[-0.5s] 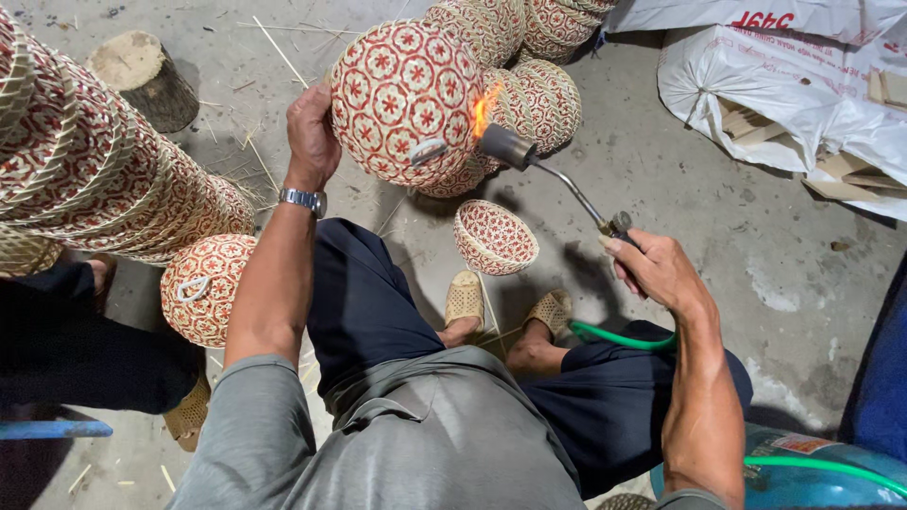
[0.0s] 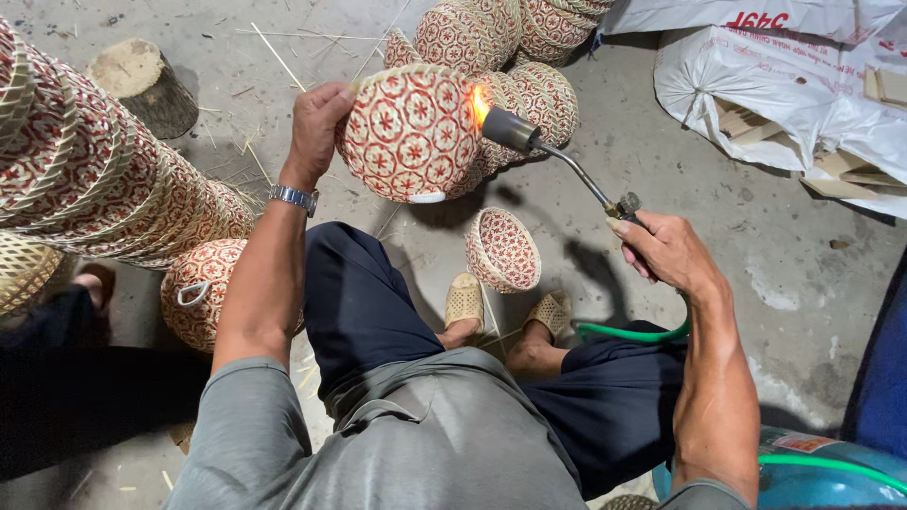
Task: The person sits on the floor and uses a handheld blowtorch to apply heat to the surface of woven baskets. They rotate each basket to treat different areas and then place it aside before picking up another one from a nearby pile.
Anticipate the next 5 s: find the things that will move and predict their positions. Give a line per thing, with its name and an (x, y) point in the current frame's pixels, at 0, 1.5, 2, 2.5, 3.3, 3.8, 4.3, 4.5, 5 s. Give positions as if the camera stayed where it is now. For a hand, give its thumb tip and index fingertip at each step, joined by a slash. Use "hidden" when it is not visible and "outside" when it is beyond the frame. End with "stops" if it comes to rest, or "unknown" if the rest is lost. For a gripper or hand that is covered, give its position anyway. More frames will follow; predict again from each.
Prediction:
red and cream woven basket lid with loop handle: (410, 133) (446, 118) (433, 117) (420, 122) (406, 112) (406, 102) (407, 89) (416, 102) (432, 131)
metal blowtorch with green hose: (584, 178) (577, 182) (576, 182) (555, 188) (535, 197) (541, 192) (585, 172) (593, 164) (600, 157)
left hand: (349, 90)/(361, 107) (404, 118)/(416, 112) (387, 122)/(398, 114) (372, 124)/(382, 115) (364, 134)/(371, 126) (352, 132)/(361, 111) (317, 86)/(336, 71) (326, 83)/(341, 67) (386, 88)/(399, 88)
right hand: (615, 223)/(631, 255) (606, 227)/(625, 251) (600, 225)/(620, 248) (589, 232)/(608, 254) (565, 236)/(581, 240) (576, 232)/(596, 256) (622, 222)/(631, 248) (632, 214)/(637, 242) (637, 202)/(649, 236)

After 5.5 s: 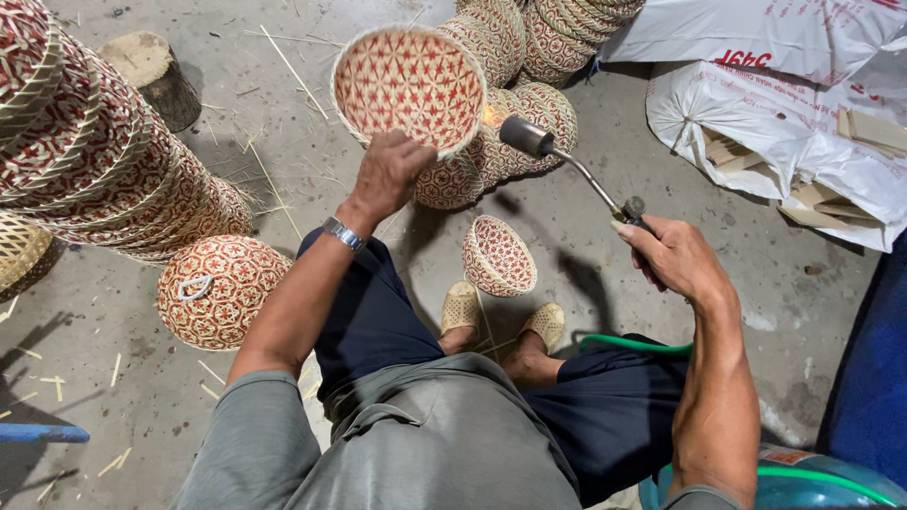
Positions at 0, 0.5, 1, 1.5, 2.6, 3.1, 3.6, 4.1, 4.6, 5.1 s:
red and cream woven basket lid with loop handle: (408, 92) (448, 119) (464, 129) (489, 150) (482, 163) (468, 154) (448, 129) (469, 134) (432, 113) (456, 137)
metal blowtorch with green hose: (591, 181) (594, 154) (581, 143) (599, 129) (533, 186) (547, 174) (567, 191) (525, 160) (558, 190) (551, 153)
left hand: (428, 160)/(433, 156) (445, 208)/(454, 192) (456, 219)/(471, 199) (493, 246)/(507, 225) (430, 195)/(436, 181) (427, 194)/(423, 170) (410, 177)/(401, 156) (430, 185)/(421, 160) (402, 170)/(387, 147) (435, 203)/(423, 173)
right hand: (622, 227)/(641, 260) (616, 197)/(629, 230) (594, 196)/(604, 224) (565, 195)/(574, 214) (556, 242)/(564, 232) (554, 227)/(569, 227) (575, 246)/(590, 247) (536, 220)/(550, 223) (572, 243)/(587, 243) (552, 215)/(565, 215)

